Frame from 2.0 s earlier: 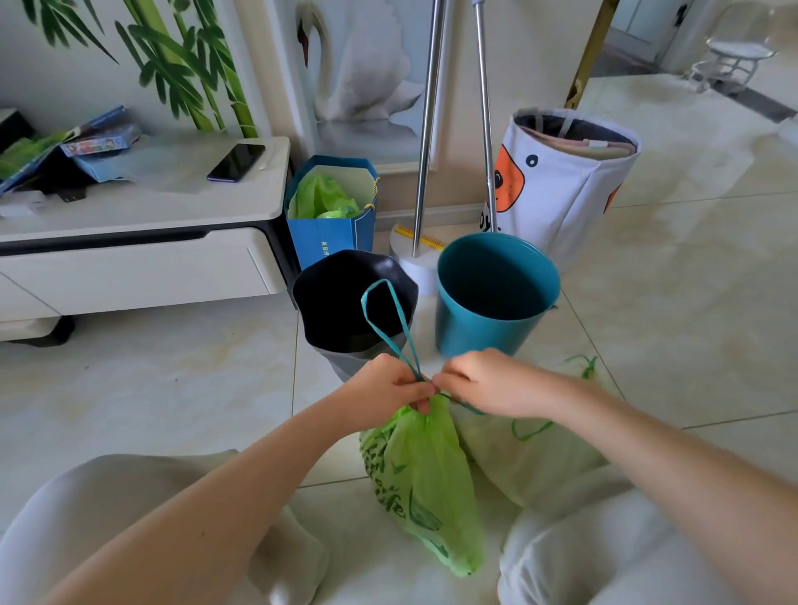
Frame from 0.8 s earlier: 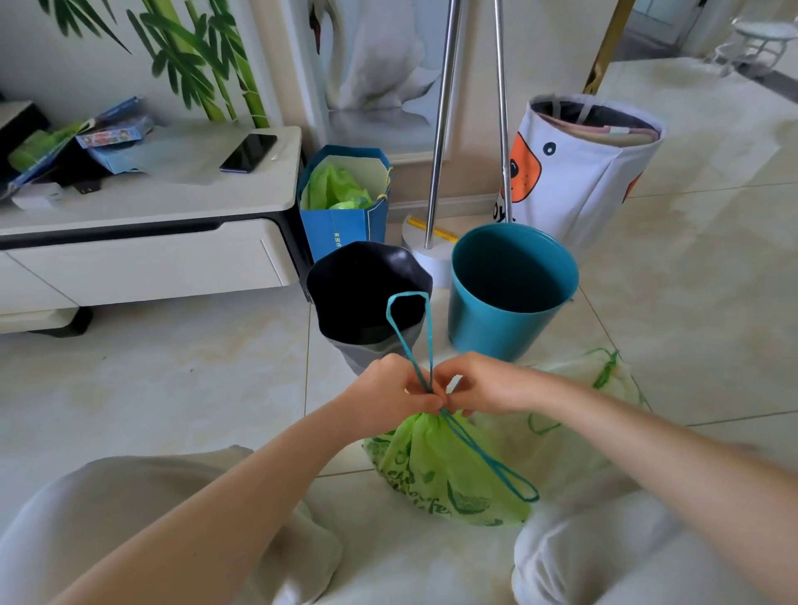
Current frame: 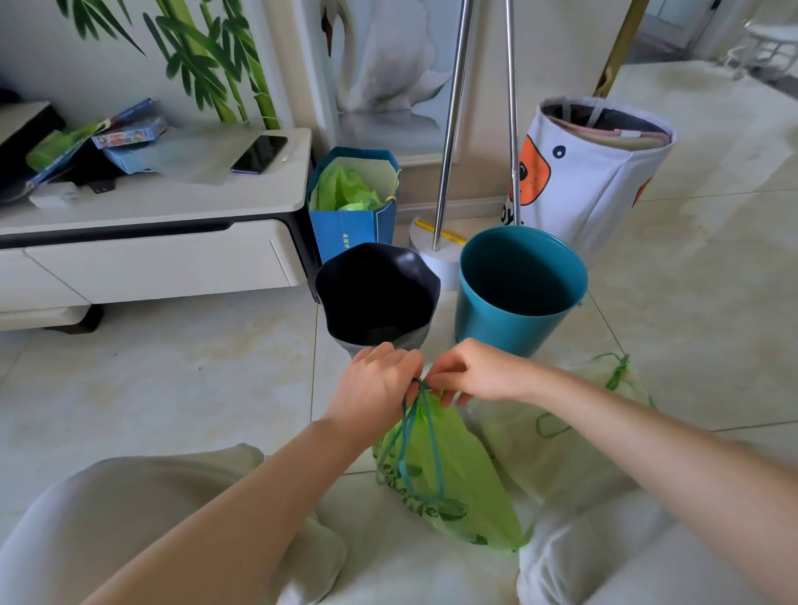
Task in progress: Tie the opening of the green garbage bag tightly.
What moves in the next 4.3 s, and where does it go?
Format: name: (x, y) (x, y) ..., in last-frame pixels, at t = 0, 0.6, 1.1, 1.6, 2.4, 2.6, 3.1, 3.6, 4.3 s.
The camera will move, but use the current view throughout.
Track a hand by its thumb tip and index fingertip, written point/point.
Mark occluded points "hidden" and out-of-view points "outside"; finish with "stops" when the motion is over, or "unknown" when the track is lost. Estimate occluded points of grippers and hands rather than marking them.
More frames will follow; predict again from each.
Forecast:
green garbage bag: (446, 472) (430, 474) (429, 473) (427, 473) (427, 476) (425, 473) (435, 469) (448, 446) (435, 442)
left hand: (401, 383)/(403, 384) (400, 377)/(396, 379) (405, 375)/(401, 380) (403, 377)/(397, 375) (334, 382)/(325, 395) (311, 388)/(292, 403) (412, 279)/(424, 296) (429, 255)/(459, 261) (468, 273)/(482, 268)
right hand: (427, 378)/(424, 389) (408, 368)/(412, 379) (432, 353)/(441, 337) (455, 329)/(445, 349) (510, 318)/(514, 322) (512, 322)/(513, 327) (473, 290)/(455, 303) (465, 303)/(447, 317) (612, 342)/(602, 344)

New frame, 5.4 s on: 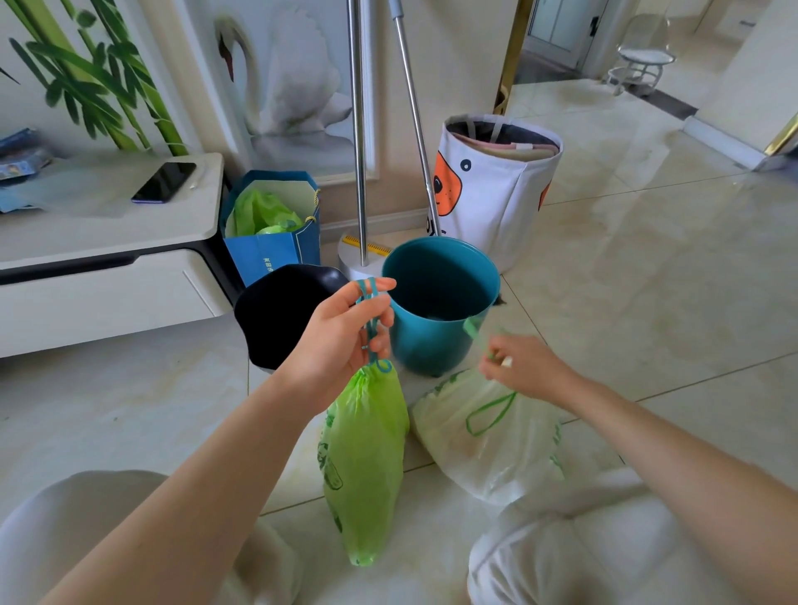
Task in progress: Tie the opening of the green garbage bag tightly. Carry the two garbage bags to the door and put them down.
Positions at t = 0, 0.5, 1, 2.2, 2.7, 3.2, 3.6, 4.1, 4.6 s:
green garbage bag: (364, 459) (360, 462) (376, 468) (772, 199) hidden hidden hidden hidden hidden
white garbage bag with green drawstring: (489, 434) (486, 431) (502, 451) outside hidden hidden hidden hidden hidden
left hand: (387, 300)/(399, 287) (384, 309)/(392, 290) (424, 295)/(435, 309) outside unknown
right hand: (480, 362)/(490, 371) (518, 384)/(510, 388) (523, 354)/(525, 365) outside unknown

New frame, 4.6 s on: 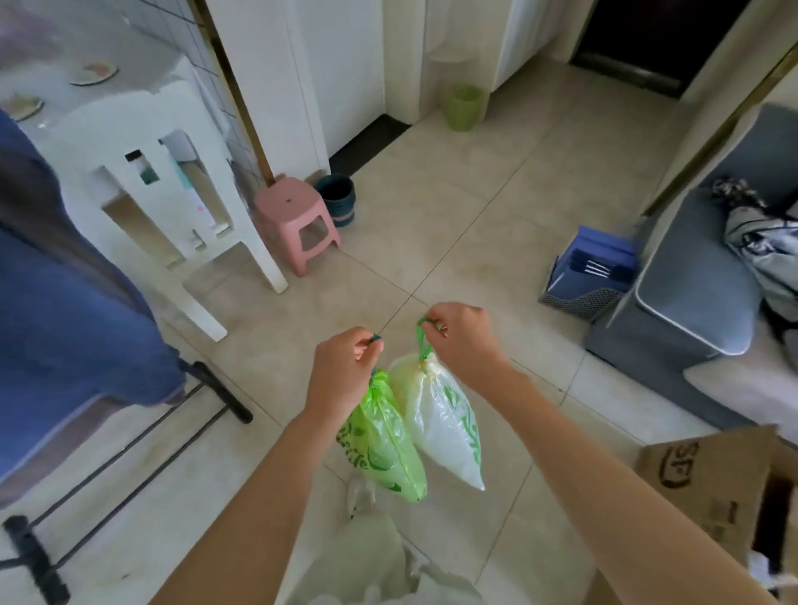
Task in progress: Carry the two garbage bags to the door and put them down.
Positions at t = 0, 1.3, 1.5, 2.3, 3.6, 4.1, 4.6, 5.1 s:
green garbage bag: (380, 442) (524, 79) (538, 58) outside outside outside outside outside
white garbage bag with green drawstring: (439, 418) (554, 89) (566, 70) outside outside outside outside outside
left hand: (377, 342)/(376, 349) (543, 34)/(543, 39) (562, 15)/(561, 21) outside outside outside outside outside
right hand: (431, 320)/(428, 324) (578, 34)/(574, 44) (592, 15)/(591, 25) outside outside outside outside outside

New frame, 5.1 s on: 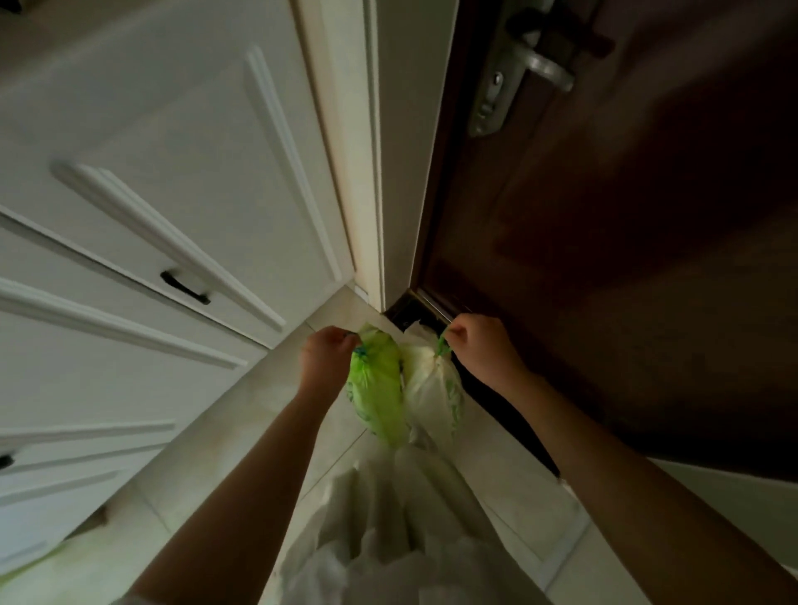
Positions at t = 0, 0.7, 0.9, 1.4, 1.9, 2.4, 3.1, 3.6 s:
green garbage bag: (378, 387) (370, 310) (370, 297) (370, 294) (364, 297) (364, 290) (369, 292) (368, 299)
white garbage bag with green drawstring: (431, 387) (420, 312) (420, 304) (402, 299) (398, 301) (396, 298) stops
left hand: (354, 338)/(358, 340) (355, 276)/(356, 278) (355, 271)/(355, 272) (357, 270)/(357, 271) (360, 260)/(362, 261) (340, 247)/(341, 248) (366, 249)/(368, 249) (361, 269)/(363, 275)
right hand: (448, 334)/(448, 338) (446, 273)/(444, 278) (435, 266)/(430, 273) (402, 259)/(400, 264) (424, 255)/(422, 261) (405, 258)/(403, 263) (400, 254)/(399, 260) (405, 268)/(405, 268)

